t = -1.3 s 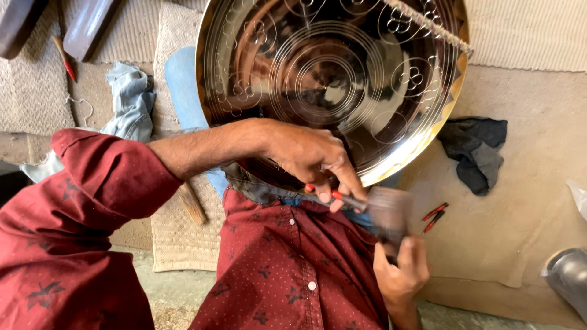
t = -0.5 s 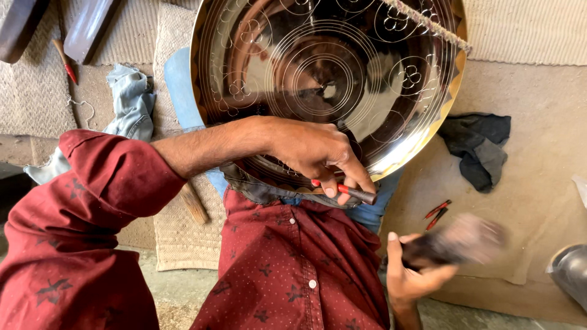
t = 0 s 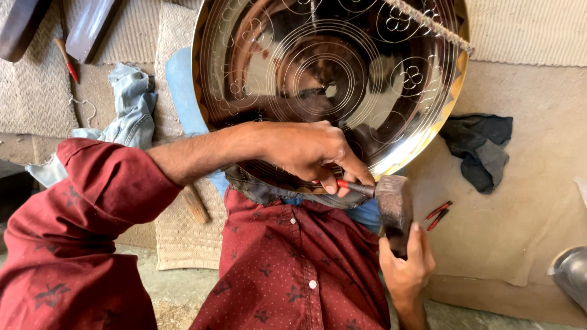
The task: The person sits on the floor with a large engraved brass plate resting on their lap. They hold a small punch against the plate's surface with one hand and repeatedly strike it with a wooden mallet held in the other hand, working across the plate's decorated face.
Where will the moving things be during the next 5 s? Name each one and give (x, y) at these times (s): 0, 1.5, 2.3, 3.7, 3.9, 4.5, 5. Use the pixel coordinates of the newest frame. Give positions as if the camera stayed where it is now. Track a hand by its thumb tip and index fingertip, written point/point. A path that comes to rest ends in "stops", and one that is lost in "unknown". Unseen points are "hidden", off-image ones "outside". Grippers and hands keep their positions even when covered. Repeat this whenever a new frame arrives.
small metal punch with red band: (347, 185) (336, 148) (324, 140) (355, 183) (354, 183) (323, 134) (316, 138)
dark wooden mallet: (395, 215) (412, 154) (403, 132) (496, 259) (418, 214) (441, 170) (408, 107)
left hand: (335, 192)/(381, 186) (333, 165)/(349, 126) (329, 156)/(325, 118) (344, 191)/(387, 182) (341, 189)/(387, 181) (328, 151)/(327, 118) (325, 152)/(312, 118)
right hand: (387, 237)/(408, 228) (449, 195)/(449, 129) (443, 174)/(447, 105) (421, 235)/(488, 240) (406, 231)/(433, 220) (423, 203)/(462, 169) (438, 159)/(443, 93)

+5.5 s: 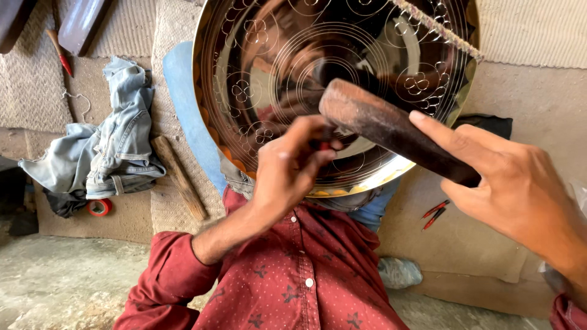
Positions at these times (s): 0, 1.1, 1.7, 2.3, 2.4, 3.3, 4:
small metal punch with red band: (325, 143) (352, 147) (360, 177) (362, 176) (362, 169) (299, 107) (308, 138)
dark wooden mallet: (402, 133) (427, 145) (426, 201) (445, 212) (434, 200) (483, 210) (468, 165)
left hand: (331, 152)/(327, 122) (347, 160)/(369, 130) (350, 183)/(389, 170) (349, 184)/(393, 176) (352, 181)/(394, 164) (301, 127)/(307, 91) (305, 153)/(319, 116)
right hand: (454, 176)/(424, 117) (453, 192)/(478, 130) (405, 223)/(446, 205) (411, 226)/(450, 217) (412, 219)/(460, 205) (409, 200)/(479, 193) (405, 200)/(460, 168)

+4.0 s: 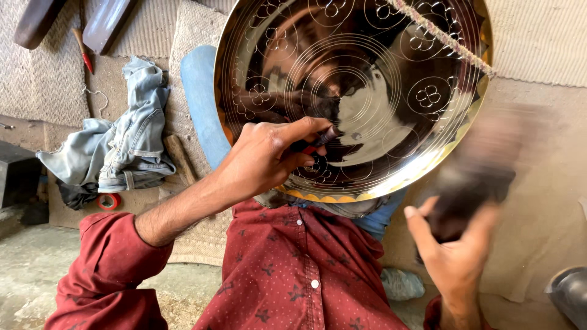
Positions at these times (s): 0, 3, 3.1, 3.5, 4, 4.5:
small metal punch with red band: (316, 144) hidden hidden (355, 139) (363, 154) (366, 163)
dark wooden mallet: (475, 179) (401, 211) (401, 211) (409, 212) (531, 205) (491, 196)
right hand: (411, 210)/(468, 181) (432, 165)/(427, 167) (431, 177)/(432, 168) (400, 206)/(408, 185) (441, 218)/(502, 193) (429, 209)/(459, 211)

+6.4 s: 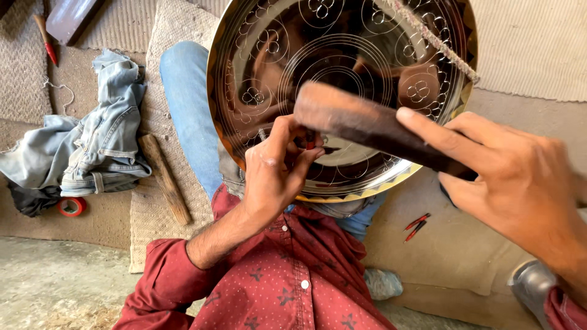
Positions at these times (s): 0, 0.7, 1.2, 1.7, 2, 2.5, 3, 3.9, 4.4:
small metal punch with red band: (309, 140) (335, 143) (343, 157) (345, 197) (355, 181) (354, 176) (352, 162) (301, 138) (298, 135)
dark wooden mallet: (394, 133) (500, 132) (431, 164) (386, 216) (404, 216) (475, 259) (452, 192) (379, 124) (402, 85)
left hand: (317, 149)/(304, 120) (329, 159)/(342, 123) (329, 164)/(360, 141) (328, 195)/(370, 208) (341, 180)/(366, 184) (343, 185)/(389, 180) (338, 159)/(379, 154) (307, 141)/(294, 122) (310, 141)/(290, 122)
right hand: (435, 169)/(416, 104) (451, 192)/(507, 148) (413, 205)/(453, 155) (375, 226)/(403, 219) (373, 220)/(400, 218) (403, 227)/(464, 238) (402, 212)/(458, 192) (461, 161)/(396, 106) (455, 141)/(456, 61)

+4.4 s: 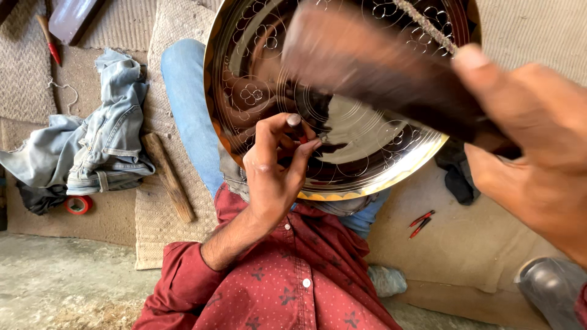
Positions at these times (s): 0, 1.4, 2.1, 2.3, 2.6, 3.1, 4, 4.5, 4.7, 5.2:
small metal punch with red band: (299, 132) (347, 163) (308, 135) (319, 135) (337, 146) (353, 177) (350, 185) (345, 172) (344, 172) (339, 156)
dark wooden mallet: (404, 81) (450, 178) (486, 88) (405, 110) (406, 145) (432, 202) (416, 233) (406, 206) (474, 244) (434, 180)
left hand: (312, 138)/(291, 119) (327, 174)/(363, 153) (318, 144)/(305, 115) (320, 149)/(318, 117) (333, 156)/(348, 130) (342, 185)/(381, 173) (334, 189)/(378, 192) (330, 179)/(373, 170) (331, 183)/(377, 172) (324, 158)/(358, 145)
right hand: (460, 137)/(460, 55) (408, 202)/(457, 171) (433, 159)/(466, 96) (439, 161)/(438, 87) (447, 188)/(430, 135) (399, 220)/(424, 206) (391, 225)/(418, 240) (386, 223)/(426, 215) (401, 225)/(466, 230) (399, 211)/(451, 173)

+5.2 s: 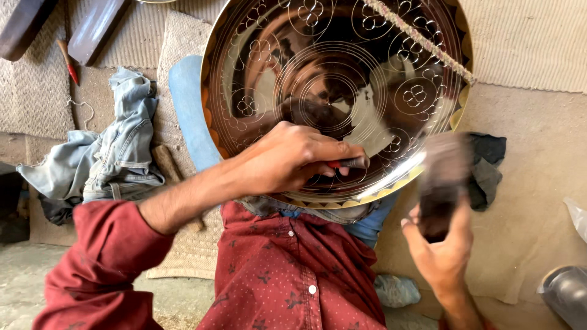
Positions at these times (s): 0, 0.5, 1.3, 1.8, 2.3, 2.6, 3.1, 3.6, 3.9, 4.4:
small metal punch with red band: (342, 163) (304, 145) (288, 143) (306, 150) (311, 150) (333, 165) (333, 194) (313, 152) (318, 153) (286, 151)
dark wooden mallet: (442, 186) (389, 137) (388, 113) (507, 125) (392, 148) (429, 171) (378, 213) (408, 190) (493, 167) (372, 143)
left hand: (327, 165)/(360, 152) (306, 152)/(306, 120) (305, 152)/(284, 129) (308, 163)/(309, 126) (308, 163)/(314, 127) (317, 174)/(345, 147) (317, 202)/(363, 195) (311, 166)/(326, 131) (308, 166)/(330, 134) (294, 159)/(282, 130)
right hand: (407, 218)/(459, 178) (450, 175)/(406, 123) (441, 180)/(424, 97) (435, 219)/(493, 149) (417, 203)/(425, 145) (403, 227)/(443, 172) (373, 244)/(399, 221) (394, 223)/(434, 194) (431, 209)/(490, 165) (427, 183)/(396, 130)

